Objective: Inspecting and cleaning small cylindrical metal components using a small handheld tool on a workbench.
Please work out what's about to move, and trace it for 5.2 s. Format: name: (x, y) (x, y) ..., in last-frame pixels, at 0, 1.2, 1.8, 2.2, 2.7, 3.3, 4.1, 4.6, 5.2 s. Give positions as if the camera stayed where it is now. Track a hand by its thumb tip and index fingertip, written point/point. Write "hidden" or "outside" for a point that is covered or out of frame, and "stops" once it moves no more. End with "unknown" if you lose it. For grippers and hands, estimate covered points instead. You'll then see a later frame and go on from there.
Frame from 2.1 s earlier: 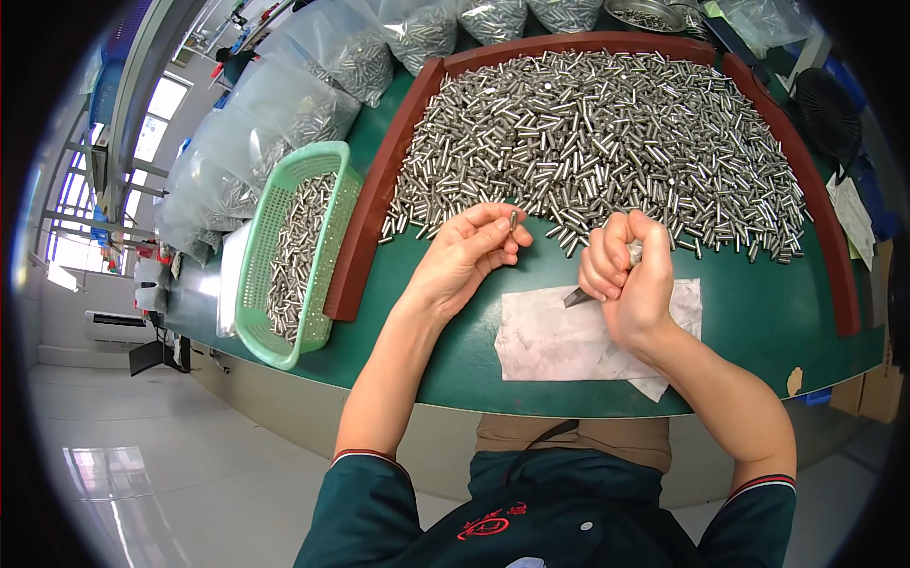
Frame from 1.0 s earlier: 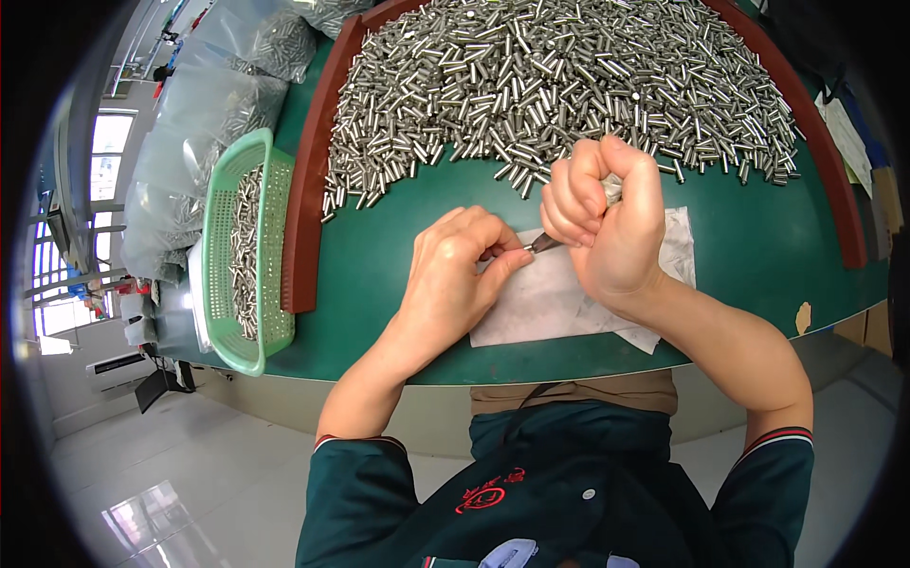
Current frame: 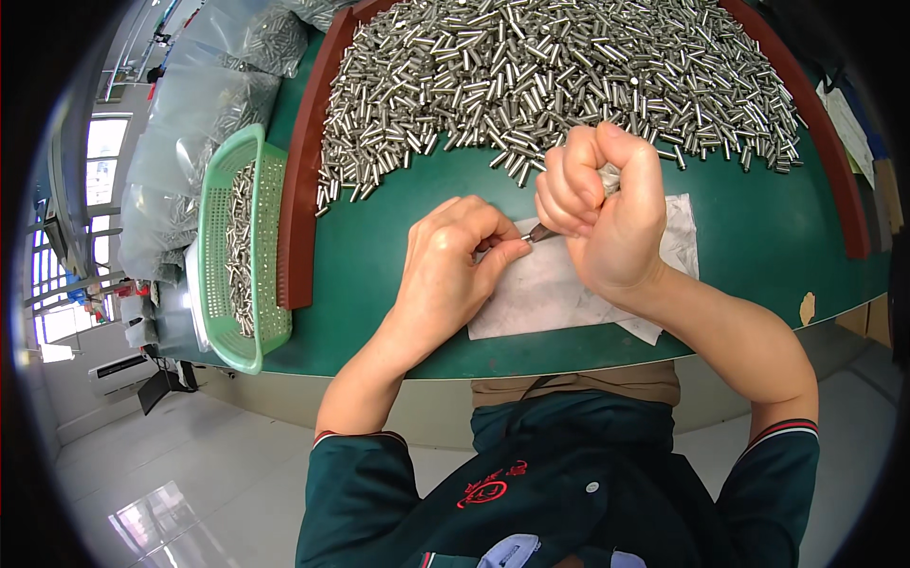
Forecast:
small steel pin: hidden hidden hidden (450, 152) (456, 160) (505, 207) (516, 239) (518, 239) (443, 154)

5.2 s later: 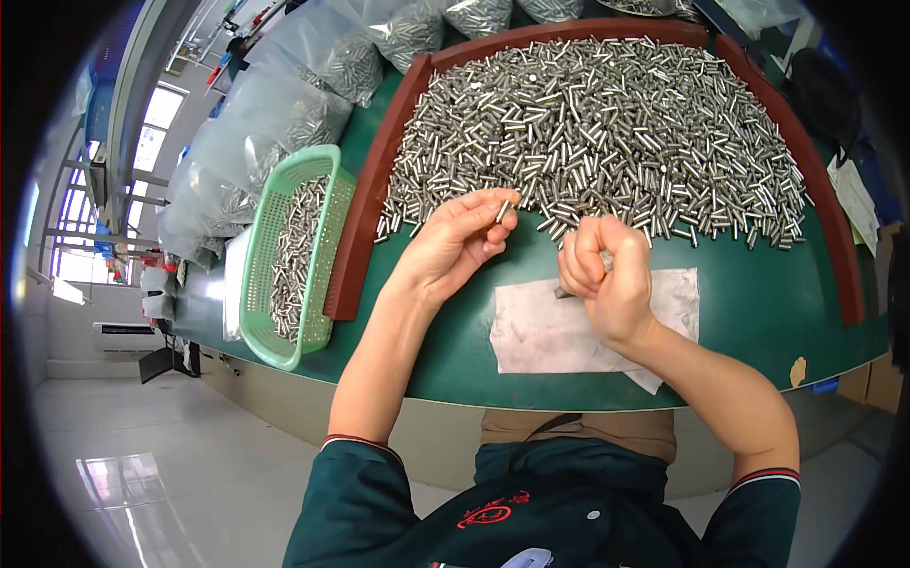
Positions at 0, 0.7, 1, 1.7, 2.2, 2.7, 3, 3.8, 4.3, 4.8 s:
small steel pin: hidden hidden (498, 207) (509, 215) (536, 283) (544, 286) (533, 271) (498, 225) hidden hidden
left hand: (498, 201)/(515, 200) (512, 192)/(501, 190) (482, 208)/(486, 207) (504, 219)/(514, 211) (538, 290)/(525, 280) (534, 293)/(520, 290) unknown
right hand: (593, 227)/(601, 275) (605, 212)/(606, 266) unknown

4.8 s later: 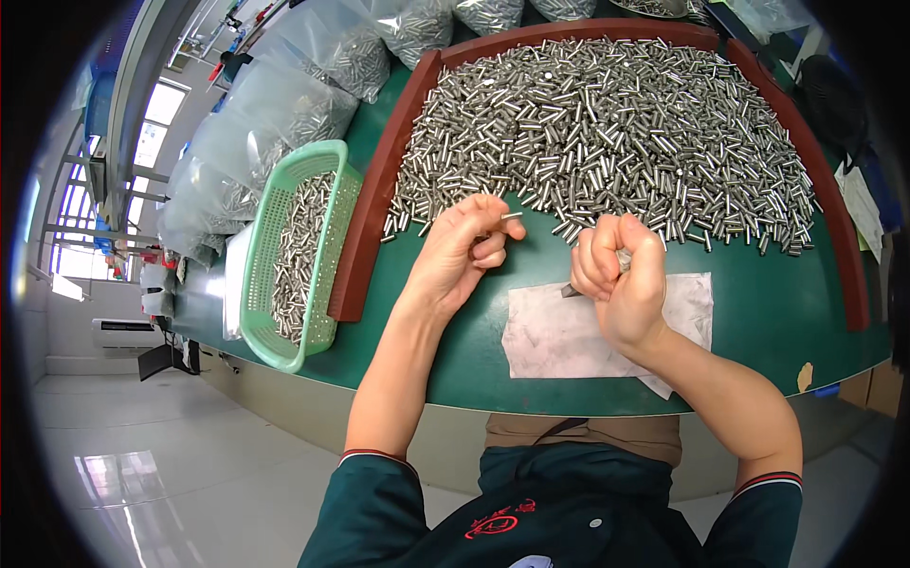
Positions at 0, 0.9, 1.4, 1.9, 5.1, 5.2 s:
small steel pin: (512, 216) (526, 228) hidden hidden hidden hidden
left hand: (493, 206)/(499, 213) (523, 233)/(522, 226) (498, 191)/(508, 215) (531, 227)/(511, 218) (528, 214)/(525, 204) (528, 213)/(526, 204)

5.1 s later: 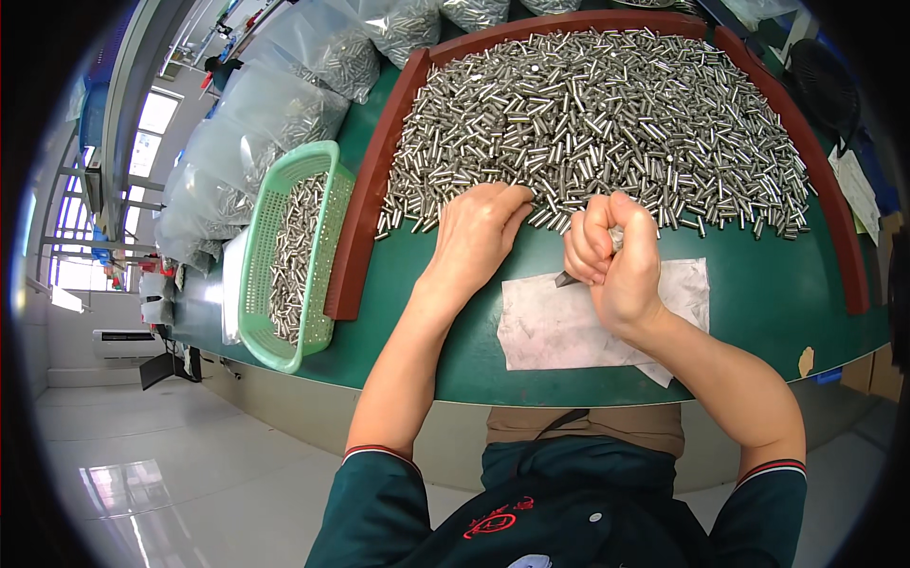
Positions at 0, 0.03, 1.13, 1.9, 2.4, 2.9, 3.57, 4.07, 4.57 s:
small steel pin: hidden hidden hidden hidden hidden (518, 202) (552, 286) stops
left hand: (522, 206)/(520, 196) (523, 205)/(520, 196) (491, 199)/(507, 193) (517, 197)/(511, 196) (504, 195)/(501, 202) (505, 202)/(518, 203) (538, 294)/(529, 294) stops
right hand: (607, 200)/(607, 251) (606, 200)/(606, 250) (607, 199)/(608, 247) (607, 201)/(608, 246) (609, 190)/(609, 246) (607, 198)/(607, 247) (620, 205)/(618, 252) (623, 204)/(620, 257) (597, 231)/(593, 278)

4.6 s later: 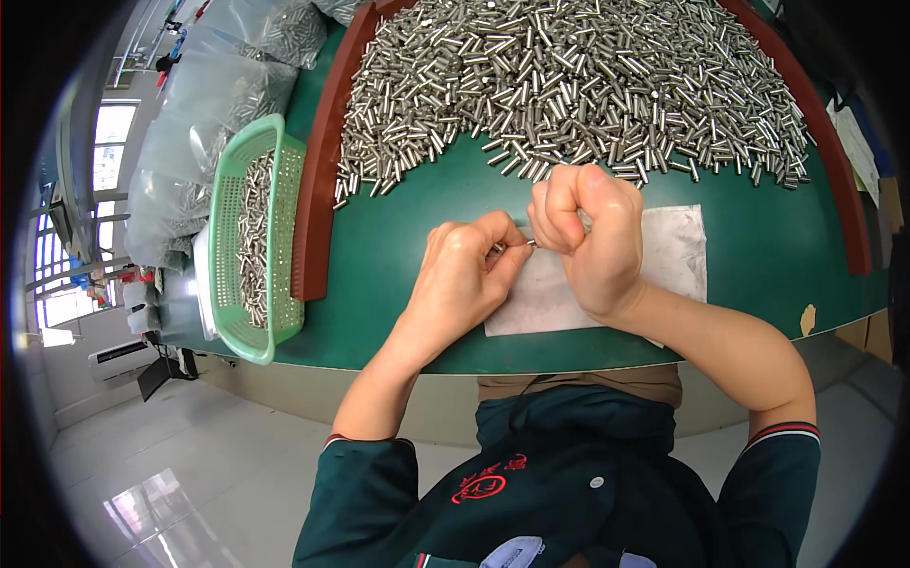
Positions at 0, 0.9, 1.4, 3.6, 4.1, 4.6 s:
left hand: (519, 250)/(508, 252) (485, 153)/(477, 147) (470, 146)/(477, 150) (507, 177)/(496, 168) (488, 166)/(481, 171) (471, 157)/(488, 171)
right hand: (575, 179)/(574, 233) (589, 154)/(596, 210) (593, 147)/(597, 202) (596, 133)/(597, 190) stops

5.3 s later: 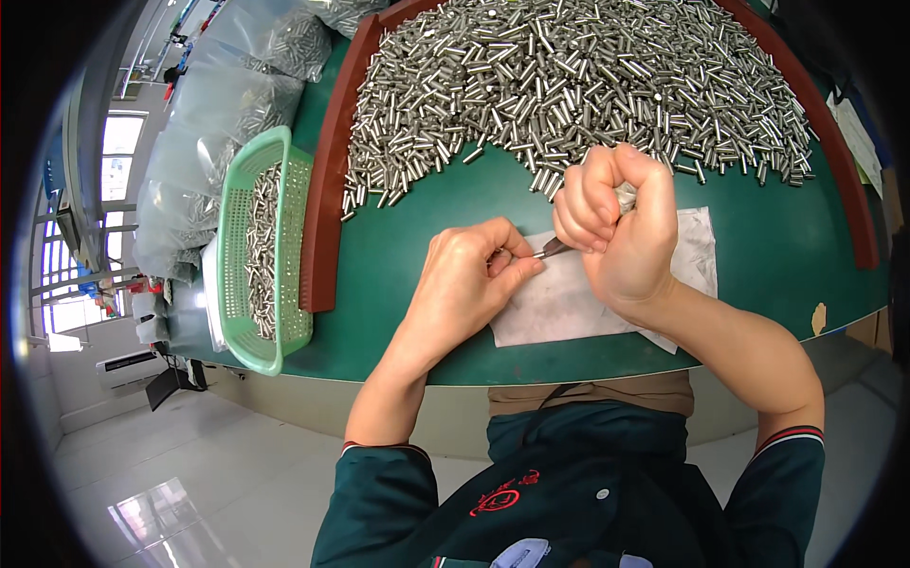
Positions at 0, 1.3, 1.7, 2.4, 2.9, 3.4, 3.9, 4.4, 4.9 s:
small steel pin: (537, 256) (527, 225) (481, 151) hidden hidden hidden hidden hidden hidden
small steel pin: hidden hidden hidden hidden (491, 158) (497, 166) (532, 259) stops
left hand: (528, 267)/(510, 260) (517, 234)/(505, 236) (466, 145)/(489, 141) (486, 154)/(468, 155) (478, 162)/(484, 157) (487, 171)/(501, 164) (535, 269)/(515, 260) (534, 269)/(516, 265) (530, 271)/(514, 270)
right hand: (614, 146)/(616, 214) (583, 179)/(591, 238) (585, 178)/(596, 235) (591, 171)/(598, 231) (587, 170)/(599, 228) (587, 168)/(599, 225) (590, 166)/(599, 217) (605, 163)/(607, 217) (603, 165)/(609, 220)

